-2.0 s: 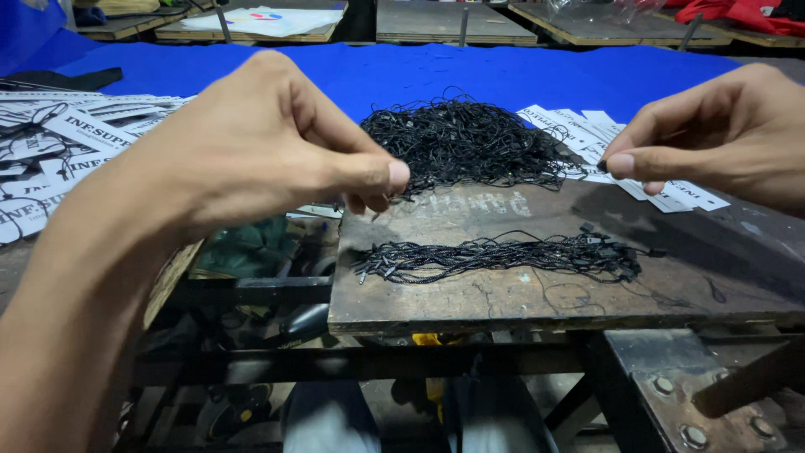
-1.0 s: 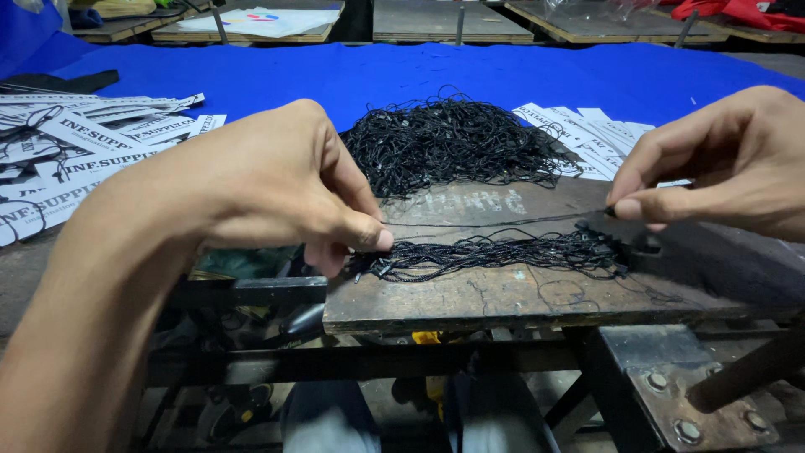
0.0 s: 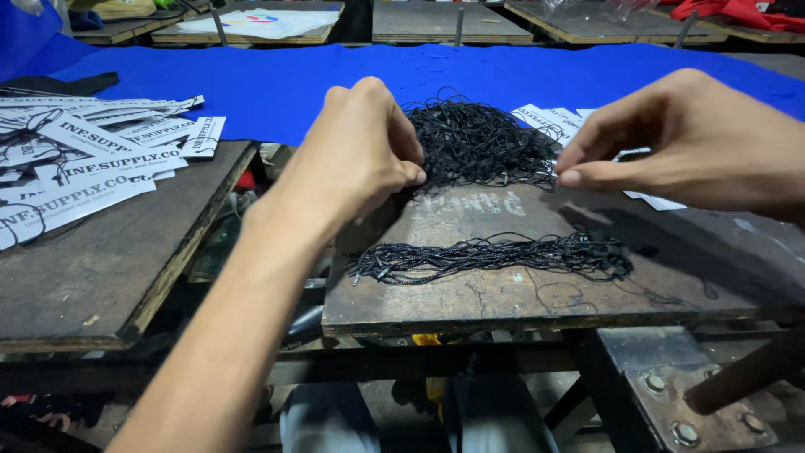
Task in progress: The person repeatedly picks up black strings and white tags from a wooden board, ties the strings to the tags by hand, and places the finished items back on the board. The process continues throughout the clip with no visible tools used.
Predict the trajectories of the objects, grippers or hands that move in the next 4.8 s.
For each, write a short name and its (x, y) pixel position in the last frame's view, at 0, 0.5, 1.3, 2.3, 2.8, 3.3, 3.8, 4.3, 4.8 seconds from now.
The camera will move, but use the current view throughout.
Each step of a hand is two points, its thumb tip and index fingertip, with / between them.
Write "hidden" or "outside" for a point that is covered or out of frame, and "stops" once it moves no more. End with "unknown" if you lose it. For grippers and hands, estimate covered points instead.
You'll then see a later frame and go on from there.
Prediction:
black tag string: hidden hidden hidden (434, 199) (455, 179) (479, 192) (484, 172) (488, 172) (500, 173)
left hand: (429, 177)/(429, 170) (432, 175)/(427, 167) (451, 203)/(428, 165) (410, 180)/(406, 173) (432, 144)/(454, 143) (447, 185)/(466, 177) (428, 142)/(442, 144) (416, 161)/(424, 173) (430, 186)/(430, 185)
right hand: (567, 182)/(561, 190) (517, 182)/(513, 190) (469, 180)/(469, 182) (450, 216)/(457, 213) (470, 169)/(480, 200) (508, 193)/(510, 199) (544, 194)/(537, 190) (564, 195)/(554, 190) (566, 190)/(559, 175)

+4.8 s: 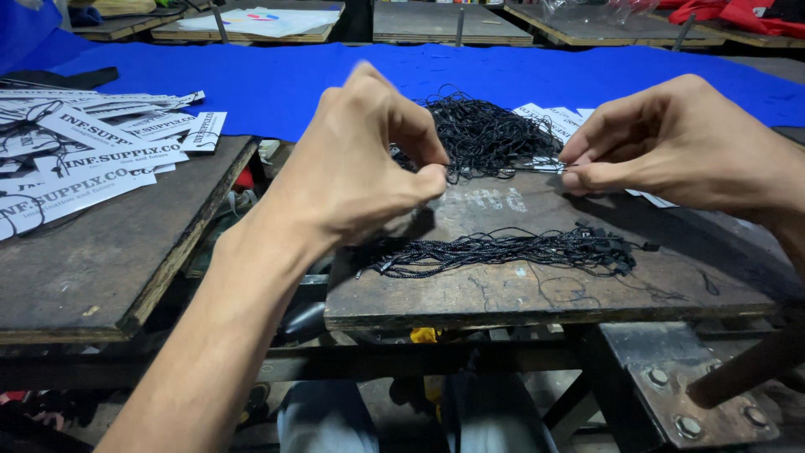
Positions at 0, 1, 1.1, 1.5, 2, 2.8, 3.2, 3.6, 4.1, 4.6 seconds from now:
black tag string: (503, 169) (505, 208) (503, 219) hidden hidden hidden hidden hidden hidden hidden
left hand: (433, 180)/(434, 180) (408, 230)/(392, 244) (404, 246)/(389, 254) (416, 199)/(397, 233) (383, 164)/(395, 177) (468, 123)/(452, 148) (393, 173)/(413, 170) (372, 175)/(394, 172) (375, 161)/(410, 165) (437, 191)/(429, 196)
right hand: (568, 187)/(561, 171) (621, 208)/(608, 202) (616, 220)/(607, 218) (614, 205)/(602, 211) (515, 179)/(518, 191) (459, 149)/(449, 131) (456, 160)/(459, 151) (444, 169)/(461, 169) (443, 182)/(438, 177) (458, 166)/(456, 170)

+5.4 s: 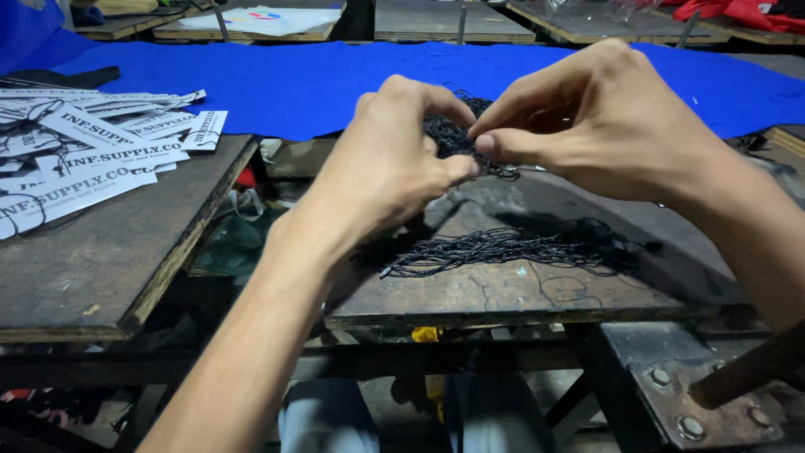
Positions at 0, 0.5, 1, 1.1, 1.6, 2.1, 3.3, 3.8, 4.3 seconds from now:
black tag string: (473, 148) (495, 144) (493, 139) (494, 139) (497, 136) (502, 141) (516, 125) (513, 147) (513, 157)
left hand: (470, 165)/(483, 143) (498, 141)/(503, 156) (480, 126)/(490, 124) (486, 124)/(491, 122) (503, 122)/(490, 147) (510, 158)/(482, 134) (497, 173)/(515, 170) (436, 152)/(432, 150) (425, 133)/(424, 125)
right hand: (480, 145)/(466, 141) (506, 144)/(498, 143) (508, 130)/(502, 118) (503, 140)/(505, 138) (505, 140)/(497, 118) (511, 133)/(510, 127) (537, 114)/(536, 114) (593, 141)/(601, 145) (587, 178)/(596, 183)

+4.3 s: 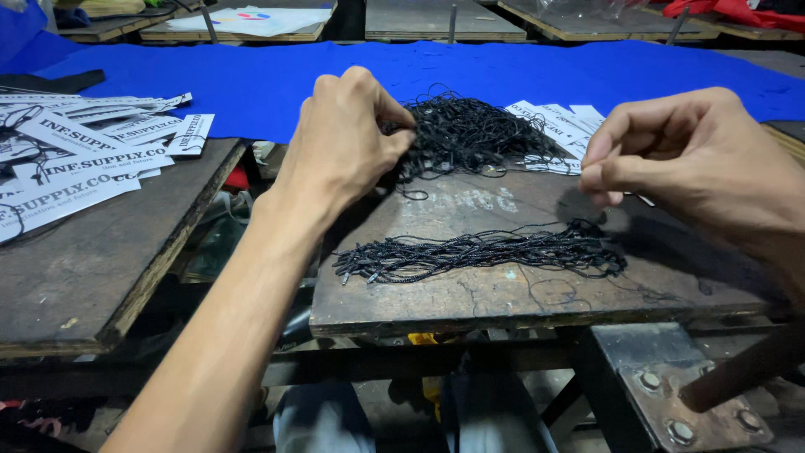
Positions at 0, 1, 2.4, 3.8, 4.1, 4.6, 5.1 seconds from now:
black tag string: (501, 160) (485, 151) (505, 155) hidden hidden hidden hidden
left hand: (412, 136)/(411, 128) (365, 162)/(376, 163) (427, 178)/(434, 157) (377, 162)/(378, 185) (344, 174)/(339, 167) (326, 169)/(346, 176) (436, 157)/(441, 168)
right hand: (576, 180)/(584, 184) (593, 149)/(596, 155) (615, 144)/(616, 139) (629, 200)/(625, 200) (574, 169)/(574, 173) (491, 176)/(486, 181) (453, 175)/(442, 167)

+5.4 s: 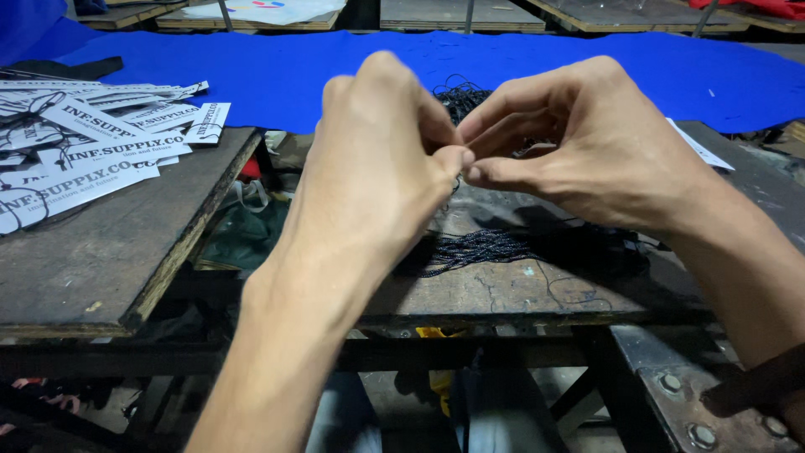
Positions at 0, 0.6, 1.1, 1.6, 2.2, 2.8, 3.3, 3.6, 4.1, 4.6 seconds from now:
black tag string: hidden hidden hidden hidden hidden hidden (480, 158) (496, 150) (515, 155) (512, 159)
left hand: (464, 159)/(466, 150) (501, 150)/(472, 161) (446, 171)/(434, 142) (398, 162)/(406, 113) (447, 171)/(456, 167) (434, 165)/(443, 171) (471, 156)/(441, 199) (482, 154)/(492, 138) (514, 159)/(515, 158) (507, 153)/(499, 183)
right hand: (464, 177)/(448, 154) (460, 161)/(452, 150) (512, 128)/(514, 122) (527, 156)/(535, 154) (497, 164)/(496, 156) (490, 159)/(486, 153) (483, 169)/(472, 156) (504, 153)/(503, 151) (527, 145)/(521, 140) (526, 158)/(512, 151)

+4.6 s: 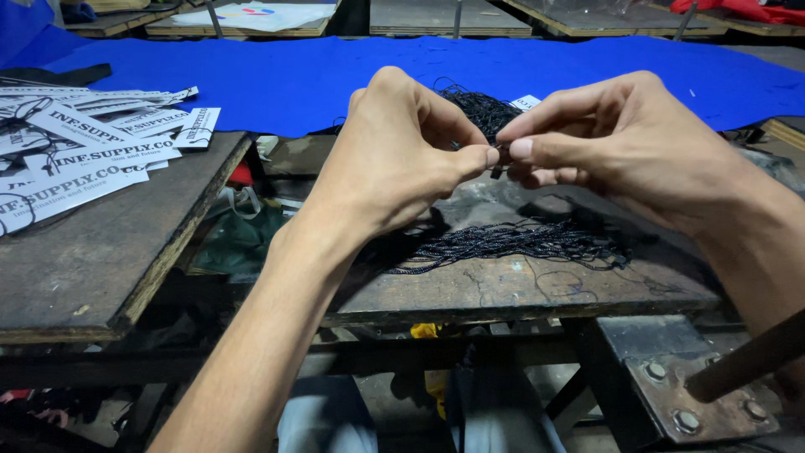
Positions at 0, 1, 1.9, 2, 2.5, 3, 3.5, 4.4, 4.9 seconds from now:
black tag string: (498, 156) (485, 147) (511, 149) (509, 150) (503, 146) (509, 149) (518, 153) (515, 168) (505, 170)
left hand: (492, 150)/(486, 179) (389, 140)/(406, 127) (395, 145)/(406, 122) (422, 143)/(412, 124) (392, 127)/(381, 111) (387, 162)/(420, 117) (463, 154)/(472, 154) (440, 150)/(435, 138) (376, 132)/(398, 133)
right hand: (511, 155)/(498, 148) (548, 156)/(549, 154) (584, 160)/(591, 165) (581, 163)/(584, 161) (577, 149)/(583, 154) (577, 149)/(581, 154) (576, 147)/(575, 148) (578, 168)/(582, 170) (559, 175)/(561, 182)

